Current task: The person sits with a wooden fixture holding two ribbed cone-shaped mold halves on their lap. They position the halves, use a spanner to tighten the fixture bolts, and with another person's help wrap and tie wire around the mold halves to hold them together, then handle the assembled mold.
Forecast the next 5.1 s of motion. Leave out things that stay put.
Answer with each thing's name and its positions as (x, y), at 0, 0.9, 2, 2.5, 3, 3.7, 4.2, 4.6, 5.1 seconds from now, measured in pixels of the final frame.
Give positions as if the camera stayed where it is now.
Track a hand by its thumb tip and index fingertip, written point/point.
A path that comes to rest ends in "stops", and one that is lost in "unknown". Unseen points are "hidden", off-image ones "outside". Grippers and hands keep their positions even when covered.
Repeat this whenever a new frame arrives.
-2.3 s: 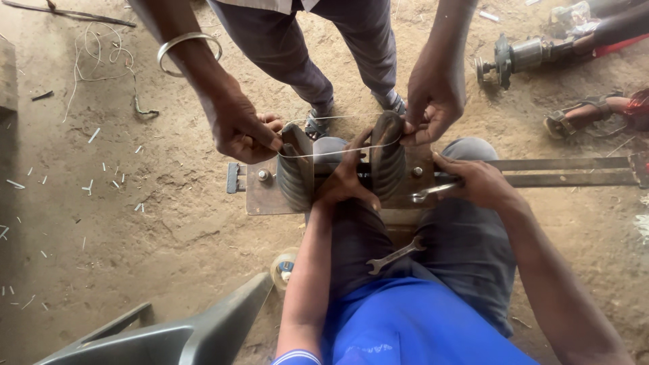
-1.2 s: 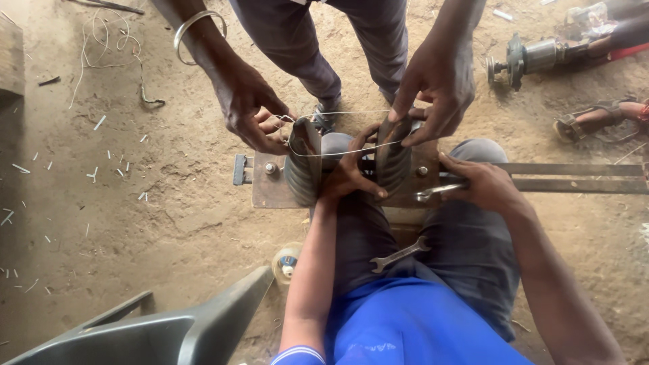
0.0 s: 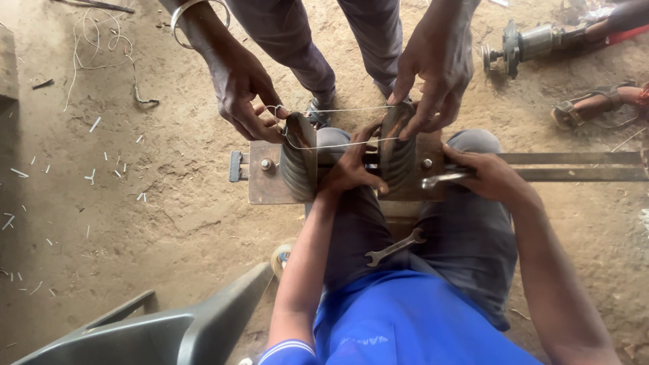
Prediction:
left hand: (390, 192)/(379, 118) (401, 140)/(399, 97) (402, 157)/(401, 88) (403, 141)/(400, 97) (410, 159)/(388, 108) (397, 167)/(376, 108) (343, 157)/(330, 128) (346, 152)/(334, 126) (371, 166)/(357, 126)
right hand: (459, 180)/(441, 143) (462, 180)/(444, 144) (459, 183)/(442, 145) (458, 184)/(443, 144) (453, 184)/(445, 148) (454, 184)/(445, 144) (458, 180)/(448, 144) (447, 172)/(451, 145) (446, 172)/(448, 144)

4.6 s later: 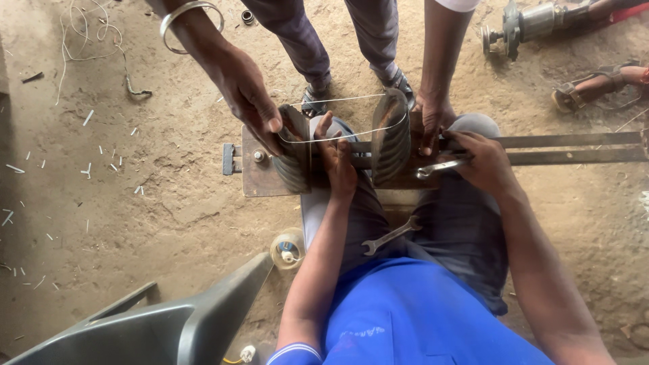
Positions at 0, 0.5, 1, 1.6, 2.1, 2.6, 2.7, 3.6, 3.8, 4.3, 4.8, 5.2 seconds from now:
open-ended spanner: (391, 235) (391, 235) (391, 235) (391, 235) (380, 195) hidden hidden hidden hidden hidden hidden hidden
long ring spanner: (464, 160) (464, 161) (464, 160) (466, 162) (500, 171) (477, 147) (467, 151) (466, 155) (466, 154) (462, 155) (471, 159) (495, 164)
left hand: (340, 141)/(328, 115) (366, 154)/(351, 114) (393, 144)/(381, 106) (387, 143)/(385, 126) (371, 193)/(374, 197) (421, 156)/(437, 152) (440, 154)/(447, 145) (425, 155)/(437, 143) (424, 153)/(438, 145) (440, 160)/(448, 146) (427, 149)/(444, 142) (433, 149)/(450, 140)
right hand: (444, 159)/(447, 130) (443, 159)/(445, 130) (446, 160)/(444, 132) (452, 160)/(445, 130) (479, 157)/(476, 174) (443, 161)/(443, 147) (436, 164)/(429, 151) (443, 164)/(423, 145) (441, 166)/(423, 145) (442, 165)/(422, 145) (448, 168)/(434, 152) (464, 169)/(452, 145)

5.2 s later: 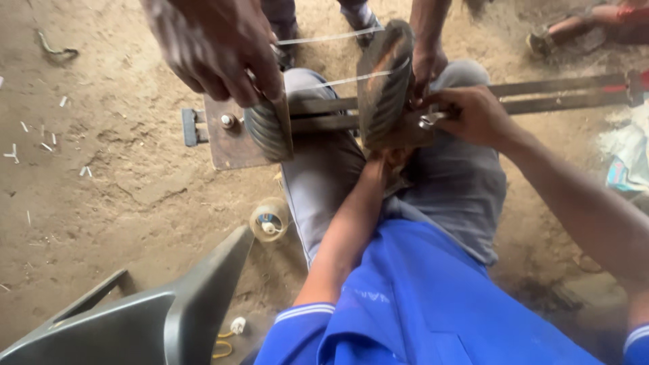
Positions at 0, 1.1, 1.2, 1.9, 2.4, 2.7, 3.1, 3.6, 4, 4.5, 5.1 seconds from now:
long ring spanner: (467, 115) (476, 43) (475, 40) (481, 125) (458, 38) (456, 47) (493, 103) (481, 50) (474, 46) (500, 60) (499, 72)
left hand: (405, 102)/(422, 93) (404, 97)/(419, 92) (405, 95)/(422, 91) (404, 90)/(428, 84) (411, 91)/(432, 84) (414, 93)/(433, 84) (420, 103)/(439, 94) (423, 100)/(441, 91) (416, 102)/(434, 92) (417, 110)/(434, 101) (423, 106)/(439, 94)
right hand: (436, 120)/(425, 96) (435, 96)/(454, 81) (432, 95)/(447, 79) (432, 92)/(436, 115) (437, 88)/(434, 83) (421, 77)/(417, 74) (434, 100)/(440, 103) (441, 85)/(438, 80) (438, 96)/(422, 92) (435, 102)/(427, 71) (439, 101)/(448, 97)

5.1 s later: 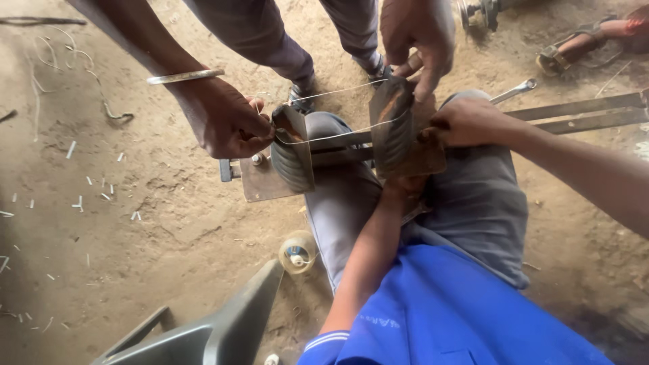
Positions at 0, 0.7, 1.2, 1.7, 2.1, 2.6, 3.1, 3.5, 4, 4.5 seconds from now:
open-ended spanner: hidden hidden hidden (405, 228) (405, 228) (405, 228) (408, 218) (405, 210) (317, 83) (323, 91)
long ring spanner: (481, 107) (480, 118) (501, 66) (503, 71) (523, 67) (544, 65) (527, 79) (515, 104) stops
left hand: (421, 140)/(435, 128) (419, 135)/(432, 123) (429, 157)/(424, 152) (561, 242)/(575, 248) (616, 249)/(590, 218) (630, 237)/(610, 201) (419, 221)/(409, 219) (398, 223)/(394, 216) (314, 90)/(303, 75) (319, 95)/(312, 89)
right hand: (431, 136)/(440, 132) (426, 143)/(440, 133) (435, 92)/(451, 81) (439, 83)/(461, 78) (460, 83)/(479, 75) (472, 77)/(491, 64) (474, 86)/(489, 78) (470, 102)/(482, 100) stops

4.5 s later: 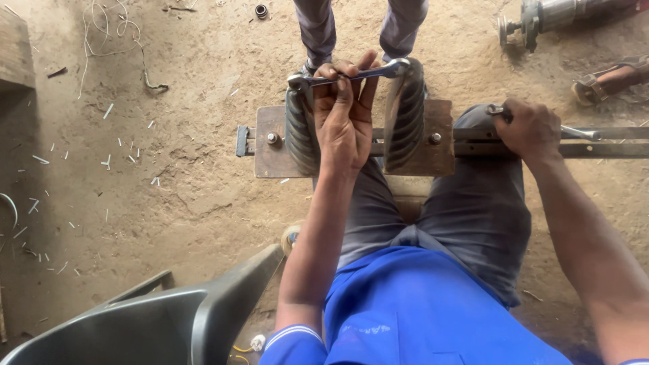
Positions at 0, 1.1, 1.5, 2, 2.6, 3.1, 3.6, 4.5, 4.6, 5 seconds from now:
slotted rail fixture with ribbed mold: (355, 142) (355, 142) (355, 142) (355, 142) (355, 142) (355, 142) (355, 142) (356, 140) (359, 140) (357, 120)
sliding ribbed cone mold half: (405, 120) (405, 120) (405, 120) (405, 120) (405, 120) (405, 120) (405, 120) (414, 119) (416, 118) (423, 94)
open-ended spanner: (349, 75) (350, 91) (354, 96) (356, 98) (356, 101) (355, 100) (354, 99) (360, 92) (364, 95) (372, 80)
long ring spanner: (542, 124) (544, 123) (544, 125) (545, 127) (545, 128) (546, 127) (549, 128) (457, 118) (462, 118) (479, 94)
left hand: (345, 82)/(339, 74) (346, 96)/(343, 92) (348, 102)/(343, 96) (347, 103)/(347, 98) (350, 105)/(352, 93) (348, 105)/(350, 100) (352, 104)/(354, 76) (324, 128)/(297, 83) (328, 130)/(300, 88) (332, 124)/(293, 73)
right hand: (495, 114)/(507, 114) (495, 113)/(507, 114) (496, 115)/(507, 117) (496, 116)/(507, 117) (496, 118)/(507, 119) (496, 116)/(510, 120) (499, 119)/(510, 114) (411, 142)/(417, 97) (418, 141)/(423, 100) (430, 116)/(430, 83)

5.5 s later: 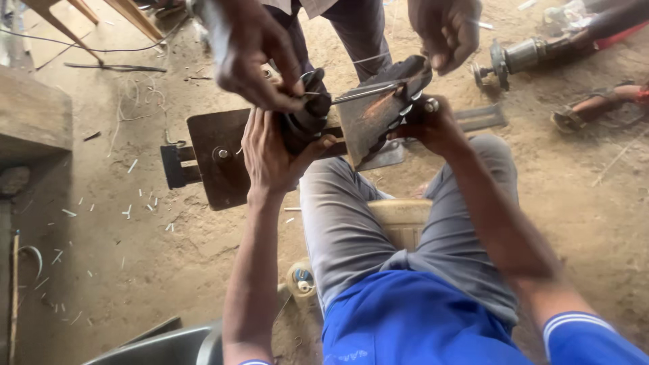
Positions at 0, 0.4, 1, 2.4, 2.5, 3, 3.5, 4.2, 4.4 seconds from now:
slotted rail fixture with ribbed mold: (330, 145) (316, 143) (325, 157) (334, 155) stops
sliding ribbed cone mold half: (383, 112) (371, 128) (368, 149) (373, 147) stops
open-ended spanner: (365, 93) (377, 101) hidden hidden hidden hidden hidden hidden hidden
long ring spanner: (434, 107) (412, 122) (397, 150) (399, 147) (399, 147) (400, 145) (398, 147) (400, 145) (406, 140)
left hand: (332, 140)/(285, 90) (352, 138)/(310, 96) (359, 150)/(328, 102) (365, 144)/(332, 112) (365, 144)/(330, 104) (365, 145)/(331, 101) (367, 144)/(333, 102) (365, 144)/(333, 113) (366, 143)/(332, 103)
right hand: (393, 133)/(395, 113) (381, 143)/(380, 123) (370, 167)/(369, 150) (376, 161)/(375, 150) (377, 161)/(376, 152) (378, 159)/(377, 148) (379, 160)/(379, 146) (378, 158)/(377, 145) (388, 157)/(390, 137)

